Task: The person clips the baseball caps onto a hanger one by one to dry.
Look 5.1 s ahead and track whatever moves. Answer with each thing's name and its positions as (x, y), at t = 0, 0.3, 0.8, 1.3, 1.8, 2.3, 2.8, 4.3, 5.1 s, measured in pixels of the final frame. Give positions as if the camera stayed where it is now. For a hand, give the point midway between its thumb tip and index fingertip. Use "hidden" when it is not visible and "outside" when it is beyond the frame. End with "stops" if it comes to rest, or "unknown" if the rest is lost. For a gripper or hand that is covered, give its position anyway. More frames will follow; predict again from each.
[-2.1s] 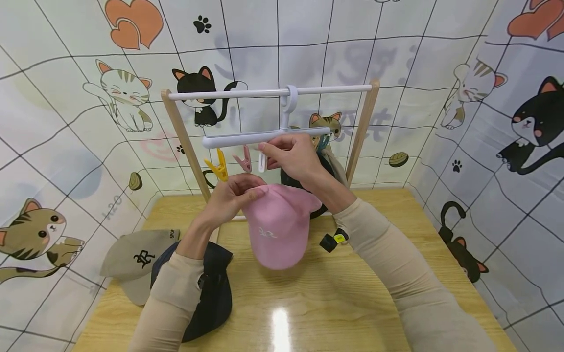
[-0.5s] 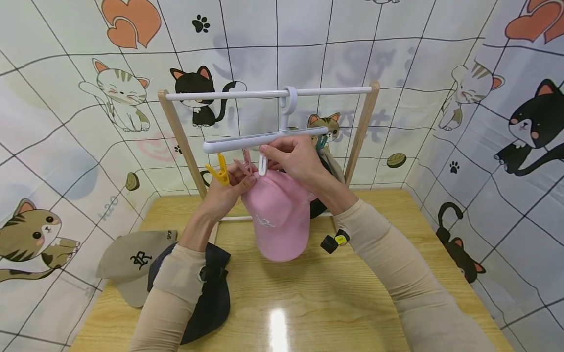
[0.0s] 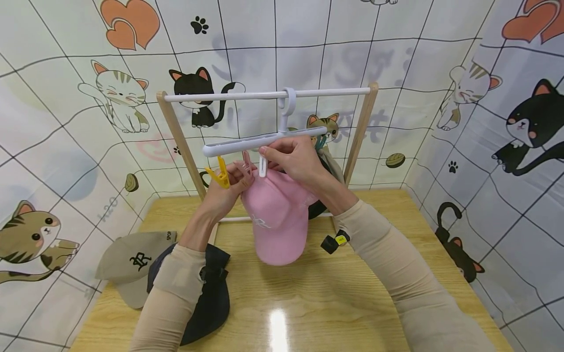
pink baseball cap: (279, 216) (278, 214) (270, 211) (268, 205) (268, 201) (266, 201) (259, 210) stops
navy Colorado baseball cap: (209, 293) (209, 293) (209, 293) (209, 293) (209, 293) (209, 293) (209, 293) (209, 293) (186, 287)
left hand: (258, 175) (259, 173) (257, 176) (257, 173) (254, 167) (252, 171) (241, 184) (190, 229) (183, 246)
right hand: (264, 152) (264, 153) (261, 156) (261, 157) (263, 154) (263, 154) (261, 156) (247, 164) (230, 155)

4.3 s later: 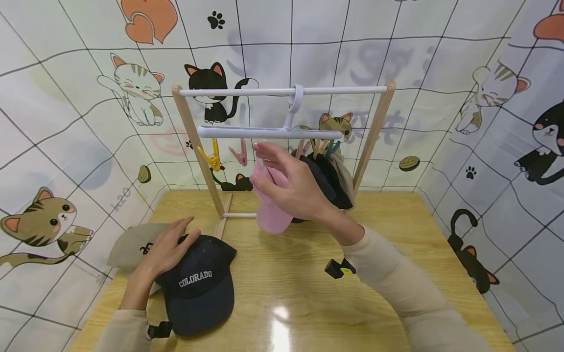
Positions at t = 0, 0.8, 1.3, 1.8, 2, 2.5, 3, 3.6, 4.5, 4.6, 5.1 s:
navy Colorado baseball cap: (198, 284) (197, 283) (196, 284) (200, 279) (202, 279) (205, 278) (202, 278) (208, 266) (244, 248) (243, 247) (241, 242)
left hand: (199, 224) (192, 240) (184, 241) (191, 239) (195, 240) (203, 239) (204, 239) (216, 236) (240, 218) (240, 214) (244, 203)
right hand: (259, 161) (242, 152) (239, 149) (241, 149) (241, 150) (240, 148) (237, 149) (239, 148) (242, 150) stops

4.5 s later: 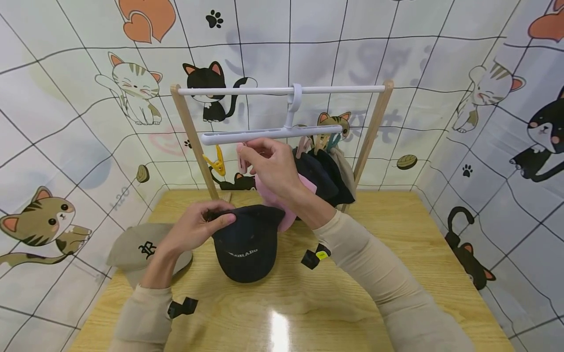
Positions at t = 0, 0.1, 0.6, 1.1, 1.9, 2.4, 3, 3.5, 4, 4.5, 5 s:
navy Colorado baseball cap: (246, 242) (247, 240) (247, 234) (253, 232) (264, 220) (266, 219) (267, 220) (266, 219) (262, 219) stops
left hand: (239, 216) (239, 213) (243, 202) (244, 202) (248, 190) (248, 186) (249, 184) (247, 182) (243, 180) stops
right hand: (241, 149) (241, 149) (242, 152) (245, 154) (247, 154) (248, 155) (249, 156) (247, 157) (243, 159) stops

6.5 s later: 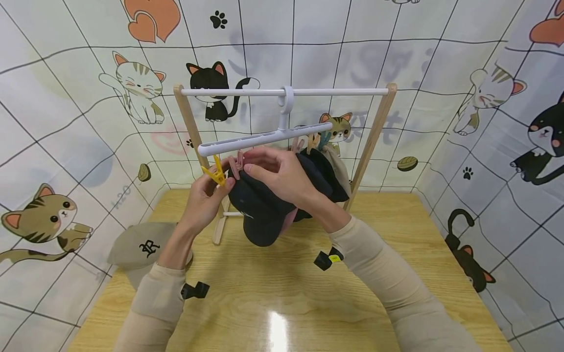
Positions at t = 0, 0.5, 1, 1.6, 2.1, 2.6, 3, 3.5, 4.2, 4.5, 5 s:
navy Colorado baseball cap: (261, 207) (247, 217) stops
khaki baseball cap: (144, 251) (144, 251) (144, 251) (144, 251) (144, 251) (144, 251) (144, 251) (144, 251) (154, 249) (156, 249) (161, 255)
left hand: (235, 169) (217, 179) (203, 185) (177, 201) (155, 210) (148, 216) (147, 220) (142, 223) (140, 224) (142, 223) (138, 229)
right hand: (249, 162) (247, 163) (243, 166) (243, 168) (229, 173) (215, 169) (208, 158) (206, 152) (205, 155) (206, 157) (205, 160)

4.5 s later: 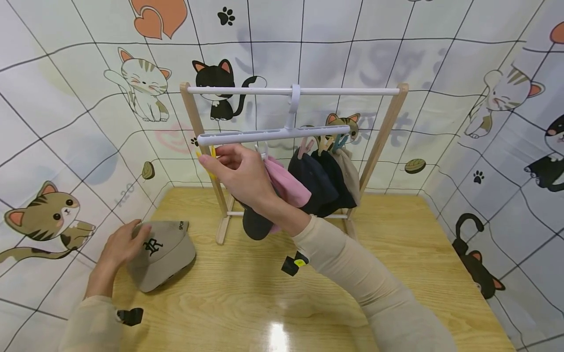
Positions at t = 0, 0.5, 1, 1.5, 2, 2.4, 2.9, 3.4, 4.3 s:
khaki baseball cap: (160, 253) (165, 259) (172, 265) (179, 267) (190, 266) (198, 268) (200, 263) (208, 265) (237, 245)
left hand: (146, 221) (141, 228) (144, 230) (156, 227) (179, 223) (191, 223) (197, 223) (201, 224) (219, 209)

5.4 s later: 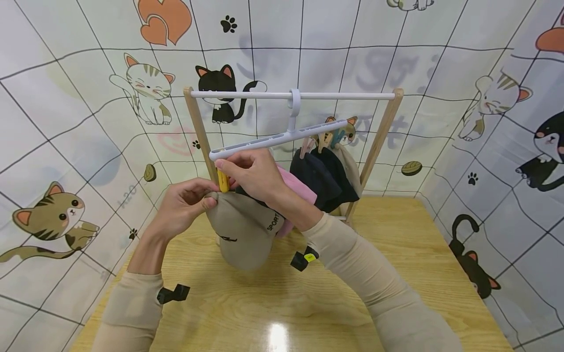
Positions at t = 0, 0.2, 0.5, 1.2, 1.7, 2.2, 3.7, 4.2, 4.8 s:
khaki baseball cap: (243, 230) (243, 230) (244, 228) (245, 227) (246, 225) (245, 224) (245, 219) (245, 216) (242, 211)
left hand: (222, 196) (223, 196) (224, 195) (223, 191) (223, 187) (223, 186) (222, 183) (227, 183) (227, 177)
right hand: (221, 167) (221, 167) (222, 168) (222, 170) (223, 169) (221, 170) (230, 174) (246, 185) (281, 217)

